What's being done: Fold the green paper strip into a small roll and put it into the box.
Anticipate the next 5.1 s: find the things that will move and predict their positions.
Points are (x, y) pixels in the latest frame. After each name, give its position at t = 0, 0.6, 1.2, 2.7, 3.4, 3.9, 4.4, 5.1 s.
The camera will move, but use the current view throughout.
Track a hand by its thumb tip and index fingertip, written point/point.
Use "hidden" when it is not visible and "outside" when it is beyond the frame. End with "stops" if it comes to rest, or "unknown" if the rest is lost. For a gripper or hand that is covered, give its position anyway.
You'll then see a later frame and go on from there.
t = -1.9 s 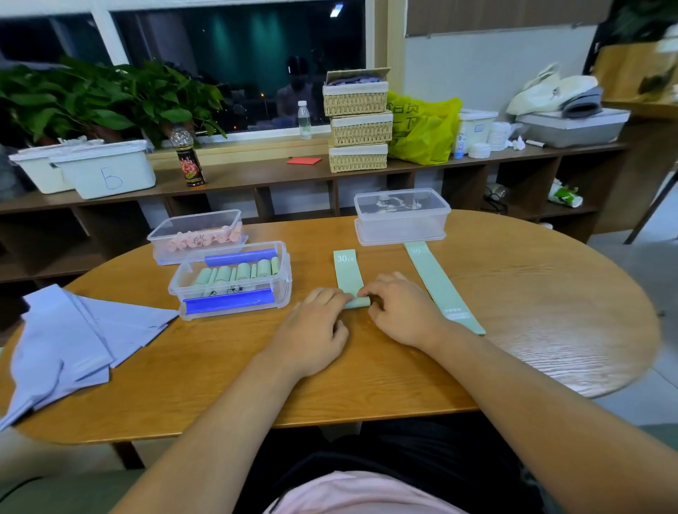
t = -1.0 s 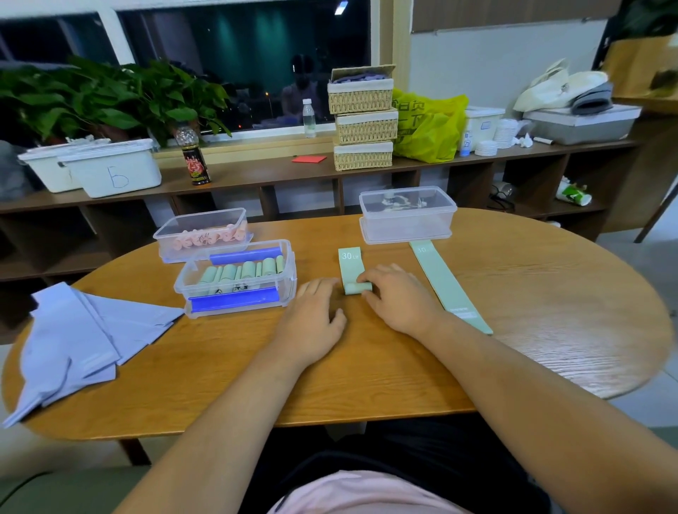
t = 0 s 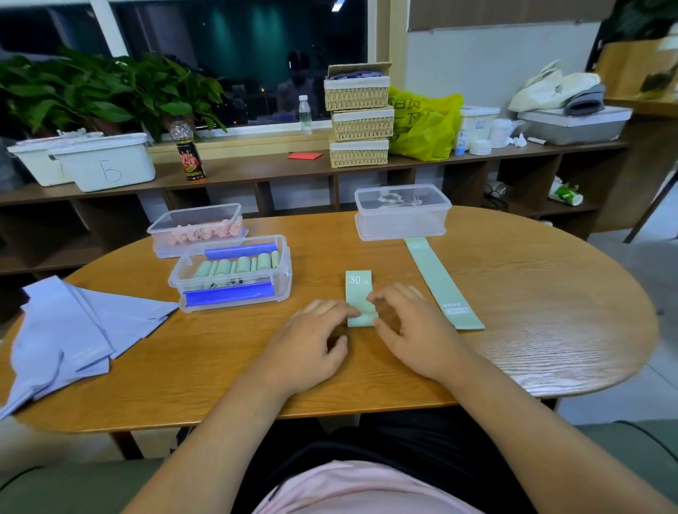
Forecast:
green paper strip: (360, 300) (360, 293) (361, 287) (356, 268) (356, 287) (354, 300) (357, 291) (354, 291)
left hand: (346, 336)/(359, 311) (349, 335)/(364, 307) (340, 313)/(361, 282) (330, 304)/(334, 271) (373, 315)/(353, 268) (362, 311)/(355, 287) (359, 311)/(349, 273) (320, 306)/(316, 273)
right hand: (375, 320)/(367, 300) (382, 319)/(367, 300) (389, 316)/(373, 296) (359, 264)/(360, 255) (361, 281)/(342, 287) (358, 284)/(346, 291) (354, 290)/(348, 281) (354, 290)/(352, 281)

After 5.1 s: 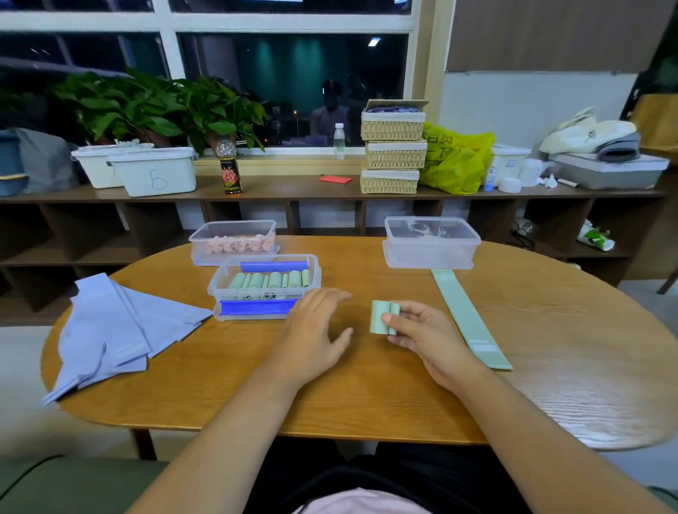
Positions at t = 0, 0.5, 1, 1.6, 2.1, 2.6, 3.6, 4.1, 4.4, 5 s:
green paper strip: (383, 317) (312, 265) hidden hidden hidden hidden hidden hidden hidden hidden
green paper strip: (466, 317) (466, 317) (466, 317) (466, 317) (466, 317) (466, 317) (379, 294) (377, 315) stops
left hand: (349, 328)/(347, 295) (255, 306)/(258, 288) (241, 305)/(243, 287) (243, 303)/(242, 286) (245, 304)/(243, 285) (299, 319)/(308, 312) (358, 329)/(366, 319) (368, 346)/(371, 335) (376, 369)/(375, 348) (369, 349)/(369, 352)
right hand: (384, 317)/(382, 307) (314, 265)/(310, 251) (274, 280)/(279, 275) (272, 283)/(279, 278) (274, 282)/(281, 278) (364, 304)/(359, 307) (369, 324)/(362, 315) (394, 329)/(380, 307) (395, 330)/(378, 307) (395, 351)/(380, 333)

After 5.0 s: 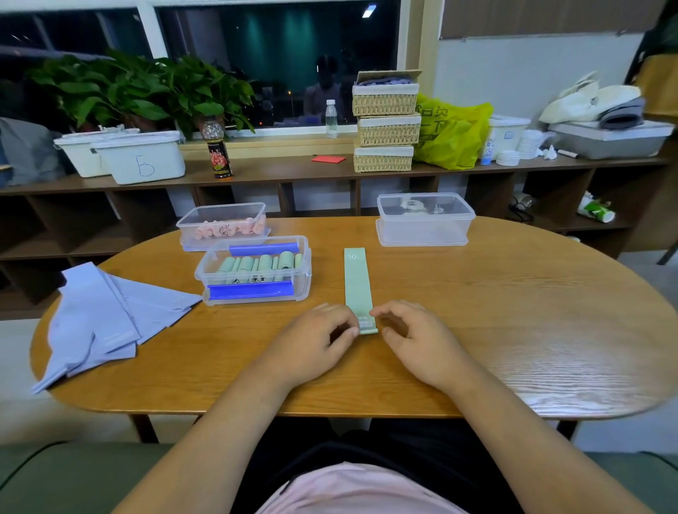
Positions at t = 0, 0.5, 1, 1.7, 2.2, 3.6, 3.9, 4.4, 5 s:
left hand: (358, 328)/(359, 331) (356, 326)/(356, 325) (360, 335)/(358, 335) (353, 345)/(359, 340) (355, 344)/(360, 337) (342, 329)/(361, 303) (339, 328)/(358, 305) (334, 330)/(353, 314) (338, 327)/(353, 302)
right hand: (385, 329)/(370, 312) (375, 332)/(367, 323) (372, 342)/(368, 337) (371, 344)/(367, 340) (370, 341)/(366, 341) (375, 338)/(358, 328) (374, 336)/(358, 322) (371, 321)/(352, 309) (382, 324)/(362, 309)

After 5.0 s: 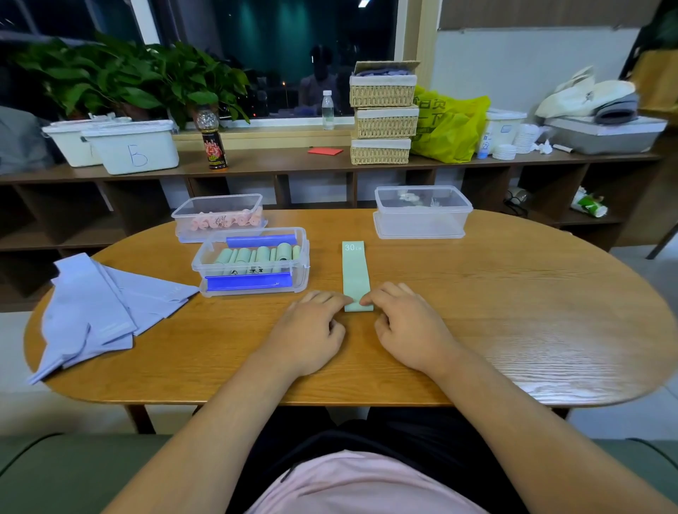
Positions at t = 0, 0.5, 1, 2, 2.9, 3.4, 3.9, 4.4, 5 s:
green paper strip: (356, 276) (356, 275) (358, 277) (362, 293) (360, 285) (358, 282) (358, 278) (361, 289) (360, 283)
left hand: (337, 318)/(352, 293) (331, 295)/(337, 276) (350, 277)/(344, 282) (354, 294)/(348, 292) (357, 313)/(356, 308) (356, 308)/(355, 301) (349, 307)/(351, 281) (342, 317)/(355, 307) (344, 313)/(353, 289)
right hand: (381, 315)/(361, 300) (376, 312)/(361, 296) (368, 309)/(362, 301) (375, 327)/(367, 319) (373, 317)/(368, 289) (383, 312)/(365, 298) (366, 300)/(361, 285) (367, 312)/(362, 302) (379, 311)/(368, 290)

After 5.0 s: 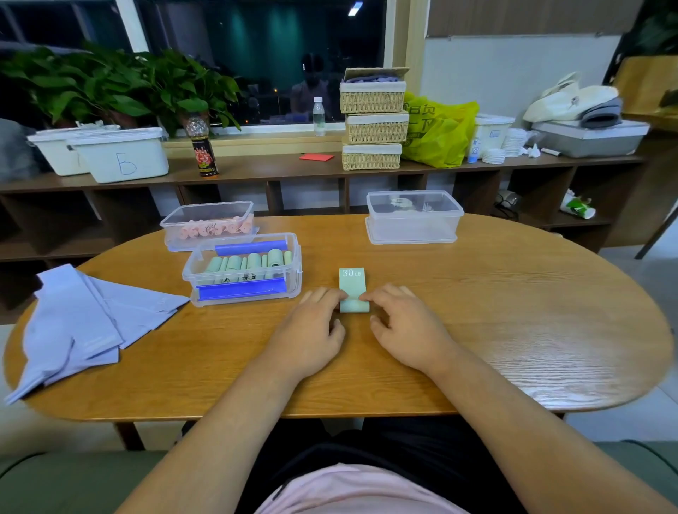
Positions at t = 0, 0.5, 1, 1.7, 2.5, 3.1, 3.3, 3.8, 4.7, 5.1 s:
green paper strip: (353, 290) (354, 286) (354, 280) (359, 273) (372, 287) (372, 277) (363, 293) (361, 302) (376, 293) (375, 295)
left hand: (337, 321)/(346, 296) (342, 317)/(355, 286) (346, 313)/(358, 285) (356, 274)/(355, 261) (369, 299)/(366, 273) (378, 304)/(360, 259) (385, 319)/(363, 256) (379, 318)/(368, 278) (381, 318)/(370, 278) (375, 314)/(366, 279)
right hand: (373, 318)/(360, 297) (382, 314)/(365, 295) (382, 313)/(365, 279) (389, 308)/(379, 273) (376, 296)/(373, 276) (379, 282)/(369, 271) (372, 294)/(357, 284) (371, 295)/(352, 296) (368, 298)/(360, 289) (371, 300)/(366, 288)

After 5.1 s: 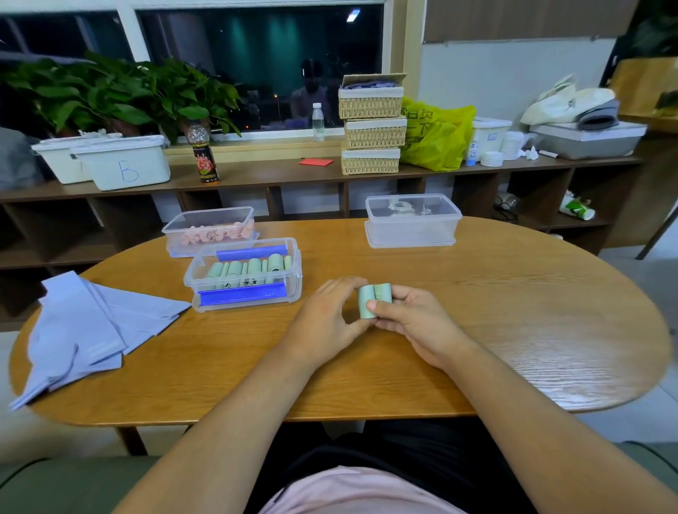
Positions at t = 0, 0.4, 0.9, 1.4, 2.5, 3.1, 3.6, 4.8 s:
green paper strip: (374, 299) (374, 305) (367, 300) (299, 257) hidden hidden hidden hidden
clear plastic box with blue latches: (245, 274) (245, 274) (245, 274) (245, 274) (245, 274) (245, 274) (243, 276) (301, 241)
left hand: (374, 317)/(365, 283) (368, 322)/(370, 290) (364, 317)/(362, 281) (256, 279)/(252, 254) (230, 274)/(227, 275) (229, 272)/(226, 274) (198, 272)/(173, 263) (238, 293)/(228, 269)
right hand: (370, 304)/(365, 292) (371, 310)/(366, 300) (371, 301)/(366, 290) (295, 250)/(294, 236) (272, 264)/(278, 259) (277, 245)/(279, 246) (287, 256)/(303, 263) (308, 260)/(286, 230)

